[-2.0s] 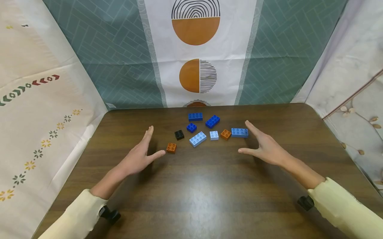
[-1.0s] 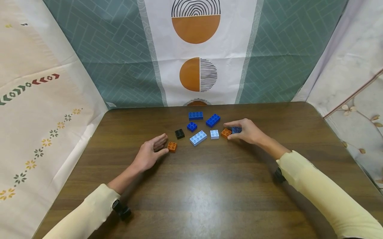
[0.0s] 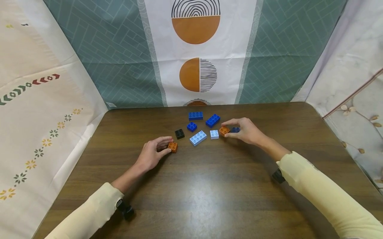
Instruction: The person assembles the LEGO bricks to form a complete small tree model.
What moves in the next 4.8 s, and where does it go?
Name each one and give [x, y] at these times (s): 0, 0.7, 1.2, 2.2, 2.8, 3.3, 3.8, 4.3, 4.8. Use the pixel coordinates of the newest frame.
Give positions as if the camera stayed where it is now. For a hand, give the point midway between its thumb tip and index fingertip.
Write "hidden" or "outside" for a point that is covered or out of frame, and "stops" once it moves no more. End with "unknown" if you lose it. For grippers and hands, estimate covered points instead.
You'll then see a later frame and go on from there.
orange square brick: [173, 147] [181, 143] [190, 145] [206, 151] stops
orange square brick: [224, 131] [218, 144] [212, 153] [208, 158] stops
left hand: [170, 144] [177, 142] [187, 143] [204, 148] [205, 151] stops
right hand: [223, 131] [215, 145] [208, 153] [206, 156] [207, 156] [207, 156] [207, 156] [206, 151] [207, 152]

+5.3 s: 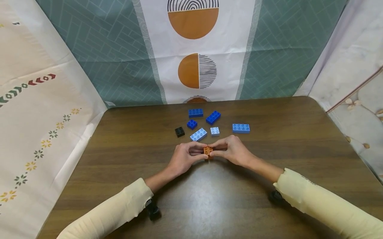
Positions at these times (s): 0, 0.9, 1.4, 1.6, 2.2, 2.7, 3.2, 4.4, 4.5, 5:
black square brick: [180, 132] [180, 132] [180, 132] [180, 132] [181, 132] [188, 134] [202, 142] [207, 148] stops
left hand: [206, 152] [178, 126] [178, 131] [178, 132] [178, 131] [185, 134] [198, 142] [205, 149] stops

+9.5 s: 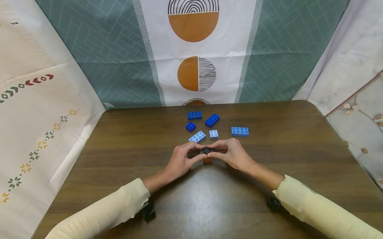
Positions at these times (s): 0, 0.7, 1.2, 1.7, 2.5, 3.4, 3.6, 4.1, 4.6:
medium blue long brick: [240, 131] [240, 131] [240, 131] [240, 131] [240, 131] [239, 132] [237, 132] [228, 137] [220, 144]
right hand: [205, 152] [205, 152] [205, 152] [215, 138] [241, 125] [240, 131] [238, 131] [228, 136] [220, 143]

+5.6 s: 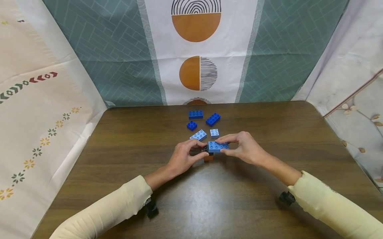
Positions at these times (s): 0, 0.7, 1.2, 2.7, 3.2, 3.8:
left hand: [205, 151] [205, 151] [205, 151] [205, 151] [196, 135] [198, 134]
right hand: [217, 147] [214, 148] [210, 147] stops

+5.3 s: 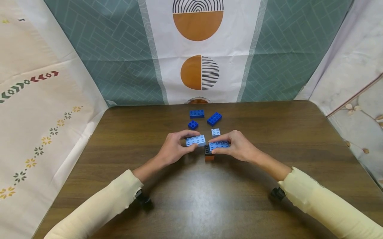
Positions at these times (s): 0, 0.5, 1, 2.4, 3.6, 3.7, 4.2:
pale blue long brick: [196, 141] [199, 148] stops
left hand: [197, 141] [201, 148] [205, 148] stops
right hand: [209, 148] [209, 148] [209, 148] [207, 148] [214, 115] stops

